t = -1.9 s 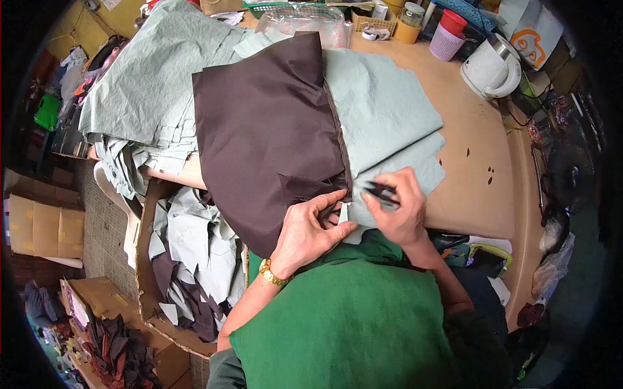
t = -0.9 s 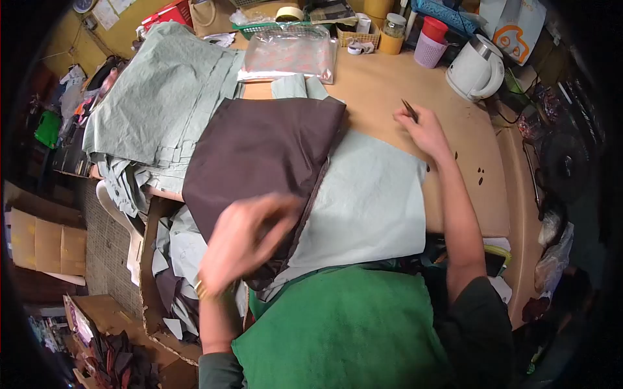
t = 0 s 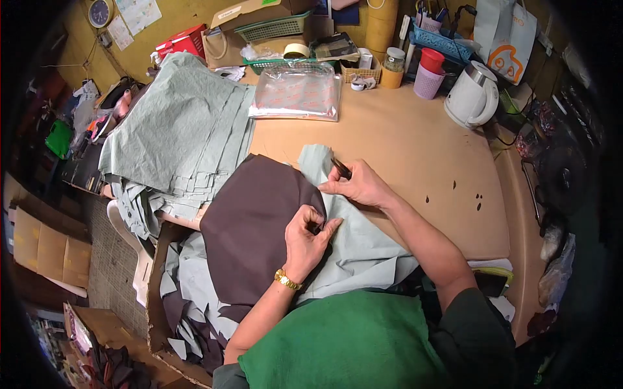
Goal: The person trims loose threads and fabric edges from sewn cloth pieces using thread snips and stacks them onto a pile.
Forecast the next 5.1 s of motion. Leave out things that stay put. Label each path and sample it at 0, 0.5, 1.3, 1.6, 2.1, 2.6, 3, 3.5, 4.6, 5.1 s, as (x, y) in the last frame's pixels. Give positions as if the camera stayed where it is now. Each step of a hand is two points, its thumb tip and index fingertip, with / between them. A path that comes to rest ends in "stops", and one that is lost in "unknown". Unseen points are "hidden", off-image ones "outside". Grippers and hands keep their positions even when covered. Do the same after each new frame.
black thread snips: (342, 168) (362, 188) (429, 104) (419, 93) (374, 88) (369, 215) (371, 224) (374, 225) (367, 232) (374, 223)
sewn pale green and brown cloth piece: (302, 219) (285, 221) (321, 217) (321, 216) (311, 222) (290, 219) (286, 221) (287, 222) (284, 222) (290, 220)
left hand: (334, 218)/(315, 226) (330, 200)/(329, 181) (343, 231)/(338, 218) (341, 220)/(337, 218) (348, 258)/(349, 236) (345, 244)/(338, 190) (347, 243)/(342, 192) (349, 245)/(346, 193) (344, 220)/(351, 220) (345, 233)/(328, 235)
right hand: (322, 184)/(334, 184) (327, 212)/(315, 176) (396, 107)/(401, 99) (397, 98)/(391, 90) (348, 89)/(344, 87) (347, 217)/(348, 212) (346, 222)/(348, 213) (351, 226)/(353, 209) (334, 245)/(352, 235) (347, 228)/(353, 225)

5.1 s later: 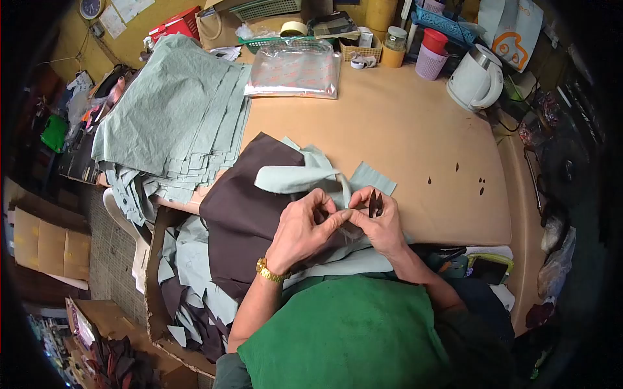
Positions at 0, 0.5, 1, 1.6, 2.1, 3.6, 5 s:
black thread snips: (375, 203) (380, 204) (378, 207) (351, 212) (347, 216) (349, 217) (340, 223)
left hand: (344, 214)/(326, 216) (342, 225)/(333, 212) (340, 233)/(330, 226) (336, 231)/(338, 208) (340, 231)/(340, 207) (339, 232)/(345, 204) (342, 235)/(345, 194)
right hand: (347, 209)/(353, 206) (346, 210)/(356, 208) (346, 211)/(357, 209) (363, 221)/(357, 206) (357, 220)/(352, 210) (357, 223)/(356, 211) (362, 223)/(351, 214)

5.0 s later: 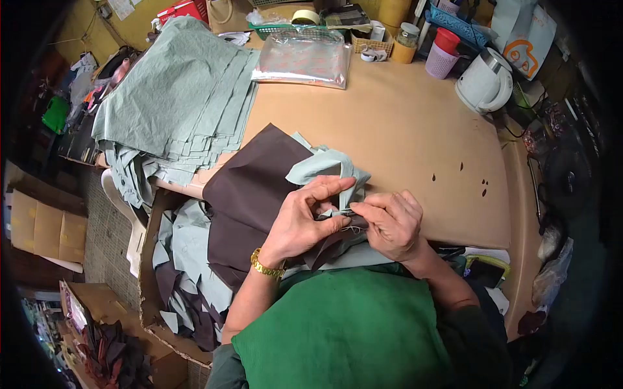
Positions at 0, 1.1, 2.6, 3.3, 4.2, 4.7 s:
black thread snips: (346, 212) hidden (402, 169) (410, 175) hidden hidden
sewn pale green and brown cloth piece: (284, 190) (323, 188) (325, 169) (334, 167) (330, 171) (318, 148)
left hand: (346, 225)/(352, 183) (306, 127)/(297, 94) (346, 191)/(342, 187) (342, 175)/(341, 173) (228, 187)/(191, 166) (172, 149)/(181, 136)
right hand: (367, 214)/(358, 204) (398, 185)/(402, 185) (379, 172)/(386, 186) (388, 180)/(395, 194) (420, 152)/(422, 143) outside

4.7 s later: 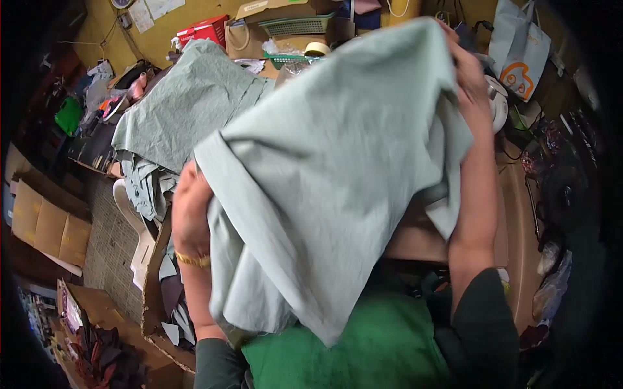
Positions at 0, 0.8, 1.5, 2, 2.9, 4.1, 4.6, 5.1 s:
black thread snips: hidden (383, 139) (396, 145) stops
sewn pale green and brown cloth piece: (331, 175) (286, 173) (277, 178) (297, 177) (280, 161) (293, 166) (272, 186) (287, 174)
left hand: (207, 167)/(214, 157) (275, 242)/(271, 203) (198, 203)/(186, 183) (227, 194)/(234, 186) (238, 226)/(236, 214) (264, 217)/(255, 201) (198, 232)/(200, 229) (247, 237)/(244, 241)
right hand: (446, 36)/(433, 25) (373, 152)/(380, 153) (315, 89)/(310, 104) (350, 216)/(351, 199) (277, 213)/(272, 216) (296, 212)/(288, 214) (294, 229)/(283, 229) (268, 226)/(270, 224)

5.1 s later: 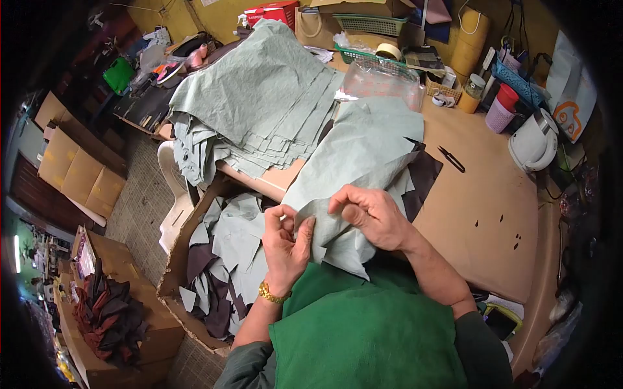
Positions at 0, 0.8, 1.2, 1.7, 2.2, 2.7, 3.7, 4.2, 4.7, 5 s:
sewn pale green and brown cloth piece: (362, 165) (367, 159) (359, 164) (360, 160) (357, 163) (345, 177) (379, 210) (379, 217) (382, 216) (380, 147)
left hand: (307, 220)/(303, 223) (328, 228)/(331, 216) (318, 227)/(302, 208) (323, 232)/(322, 229) (325, 240)/(326, 233) (246, 209)/(247, 198) (254, 207)/(251, 202) (263, 223)/(261, 227) (252, 230)/(249, 234) (208, 107)/(210, 99)
right hand: (338, 212)/(337, 211) (351, 217)/(341, 201) (339, 225)/(342, 217) (349, 243)/(345, 204) (344, 233)/(345, 228) (367, 205)/(365, 196) (425, 219)/(428, 206) (420, 233)/(420, 221) (425, 226)/(425, 217) (492, 114)/(488, 102)

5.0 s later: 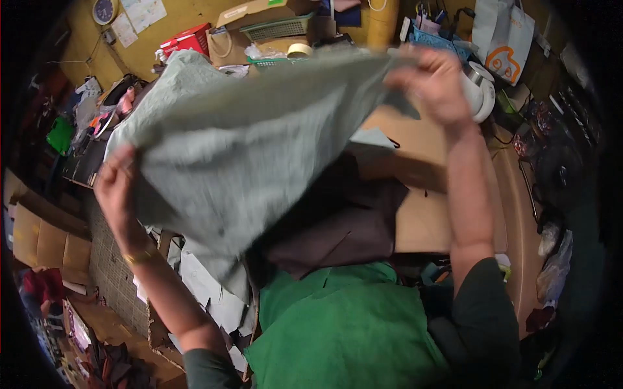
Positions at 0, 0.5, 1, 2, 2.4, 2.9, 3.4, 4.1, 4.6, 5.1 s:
black thread snips: (393, 143) (393, 143) (393, 143) (393, 143) (393, 143) (393, 143) (379, 138) (318, 162) (382, 123) (360, 182)
sewn pale green and brown cloth piece: (282, 156) (322, 157) (325, 165) (72, 74) (153, 107) (153, 140) stops
sewn pale green and brown cloth piece: hidden hidden hidden (190, 258) (190, 258) (190, 258) (216, 279) (160, 251) (300, 201) (300, 200)
left hand: (127, 164)/(128, 154) (211, 126)/(211, 119) (223, 131)/(222, 123) unknown
right hand: (395, 84)/(388, 73) (450, 107)/(447, 93) (444, 121)/(446, 112) outside (210, 42)/(213, 36) (304, 94)/(302, 79) (386, 145)/(391, 138) (329, 165)/(330, 144) (368, 125)/(367, 124) (360, 181)/(362, 174)

